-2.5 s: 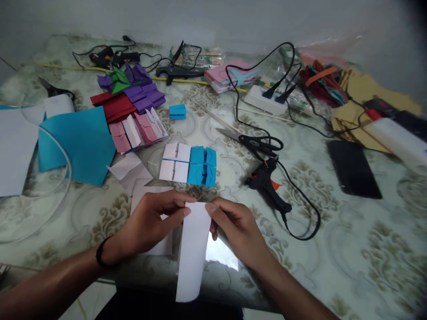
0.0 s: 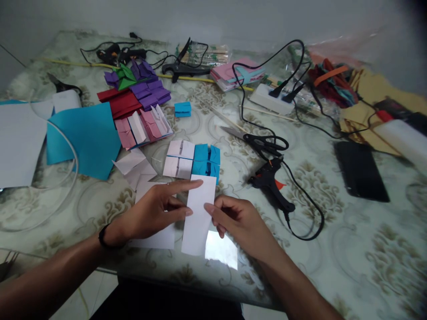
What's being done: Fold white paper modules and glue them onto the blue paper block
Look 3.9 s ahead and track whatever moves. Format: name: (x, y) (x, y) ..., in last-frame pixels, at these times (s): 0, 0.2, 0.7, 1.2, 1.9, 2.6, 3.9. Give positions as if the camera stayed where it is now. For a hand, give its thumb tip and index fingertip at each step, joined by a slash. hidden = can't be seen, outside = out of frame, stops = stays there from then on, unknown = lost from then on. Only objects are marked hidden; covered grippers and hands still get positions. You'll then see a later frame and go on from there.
white paper sheet: (198, 215) (199, 215) (200, 210) (202, 200) (201, 196) stops
left hand: (191, 213)/(203, 184) (191, 214)/(203, 182) (192, 218)/(197, 173) (194, 216)/(184, 159) (193, 212)/(197, 173) (191, 210)/(195, 170) (194, 216)/(187, 160)
right hand: (203, 205)/(216, 223) (204, 204)/(216, 223) (203, 204)/(218, 225) (205, 201)/(214, 219) (202, 203)/(216, 223) (200, 207)/(216, 228) (203, 212)/(217, 234)

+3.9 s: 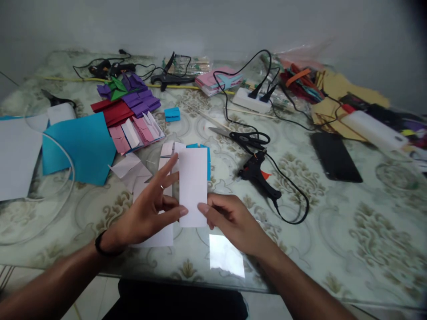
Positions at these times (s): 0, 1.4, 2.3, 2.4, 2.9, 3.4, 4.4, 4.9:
white paper sheet: (193, 188) (195, 207) (185, 220) (187, 215) (194, 242) (185, 209) (195, 206) (193, 210)
left hand: (189, 208)/(179, 158) (193, 221)/(190, 219) (191, 220)/(186, 229) (191, 214)/(188, 223) (193, 212)/(189, 218) (169, 183)/(169, 191) (188, 206)/(190, 209) (191, 211)/(192, 215)
right hand: (197, 203)/(212, 224) (200, 207)/(205, 220) (212, 193)/(218, 207) (211, 196)/(212, 203) (189, 223)/(206, 226) (202, 211)/(208, 222) (204, 201)/(202, 207) (197, 208)/(196, 214)

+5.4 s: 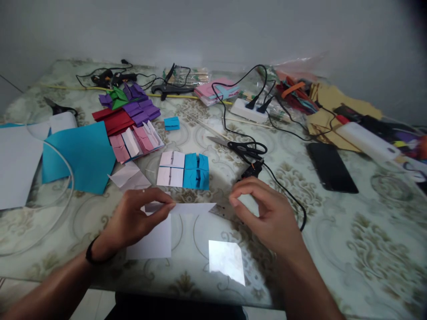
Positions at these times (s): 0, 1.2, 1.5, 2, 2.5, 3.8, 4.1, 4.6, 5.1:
white paper sheet: (185, 209) (191, 222) (189, 215) (188, 216) (190, 224) (204, 214) (196, 217) (191, 224) (192, 223)
left hand: (173, 205)/(174, 209) (184, 221)/(187, 224) (174, 213)/(176, 214) (178, 214)/(181, 215) (181, 220)/(186, 227) (153, 198)/(158, 198) (179, 213)/(183, 214) (186, 224)/(190, 233) (185, 227)/(192, 232)
right hand: (228, 199)/(228, 203) (203, 219)/(202, 228) (214, 214)/(212, 223) (210, 215)/(208, 215) (200, 221)/(199, 232) (214, 214)/(219, 224) (204, 217)/(206, 225) (196, 224)/(195, 234) (202, 223)/(199, 233)

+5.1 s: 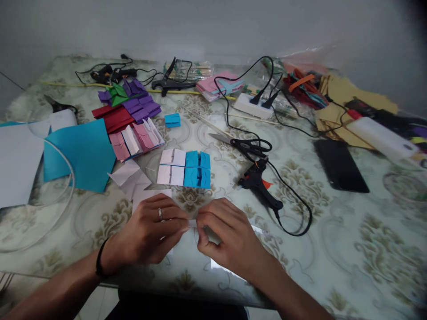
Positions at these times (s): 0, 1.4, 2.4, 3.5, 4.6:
white paper sheet: (192, 223) (195, 223) (194, 217) (206, 199) (190, 211)
left hand: (185, 227)/(192, 232) (182, 226)/(189, 232) (182, 217)/(187, 220) (183, 217)/(182, 216) (189, 222)/(196, 207)
right hand: (202, 223)/(199, 233) (212, 220)/(210, 232) (208, 216)/(204, 224) (222, 194)/(223, 196) (187, 234)/(198, 216)

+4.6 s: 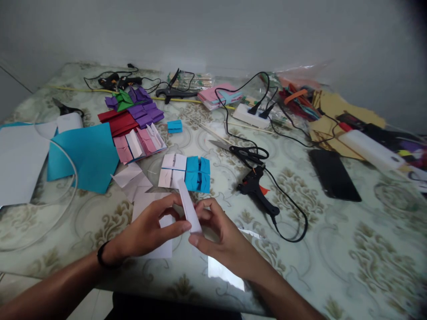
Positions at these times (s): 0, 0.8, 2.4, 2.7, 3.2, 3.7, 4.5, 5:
white paper sheet: (190, 213) (183, 208) (186, 215) (190, 211) (197, 206) (209, 226) (189, 251) (193, 237)
left hand: (189, 224)/(196, 210) (176, 203)/(176, 209) (179, 209)/(188, 208) (185, 213)/(191, 208) (186, 211)/(192, 202) (160, 200)/(187, 201) (185, 230)/(194, 225) (182, 217)/(191, 214)
right hand: (187, 236)/(198, 219) (199, 225)/(198, 205) (204, 212)/(206, 221) (207, 203)/(207, 209) (207, 201)/(213, 195) (206, 207)/(201, 215) (190, 241)/(190, 241) (203, 219)/(195, 215)

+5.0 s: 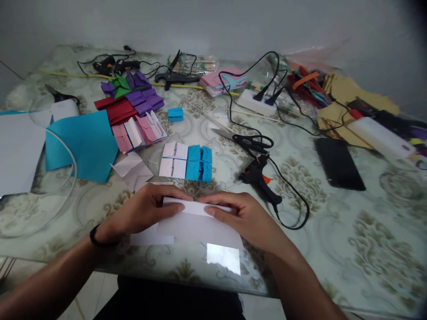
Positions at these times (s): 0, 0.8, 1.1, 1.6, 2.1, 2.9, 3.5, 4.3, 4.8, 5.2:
white paper sheet: (195, 224) (194, 229) (192, 231) (191, 228) (193, 227) (191, 229) (188, 229) (190, 228) (193, 217) (193, 212)
left hand: (183, 205)/(192, 203) (186, 215)/(193, 207) (188, 216)/(192, 212) (189, 215)/(195, 208) (186, 214)/(196, 212) (183, 214)/(198, 216) (186, 215)/(191, 213) (187, 210)/(188, 216) (184, 200)/(184, 205) (182, 198)/(181, 202)
right hand: (205, 207)/(196, 203) (202, 213)/(193, 208) (201, 215)/(192, 211) (203, 213)/(194, 206) (210, 206)/(200, 206) (202, 212)/(195, 208) (194, 213)/(192, 216) (192, 211)/(190, 216) (203, 202)/(206, 209) (205, 200)/(205, 204)

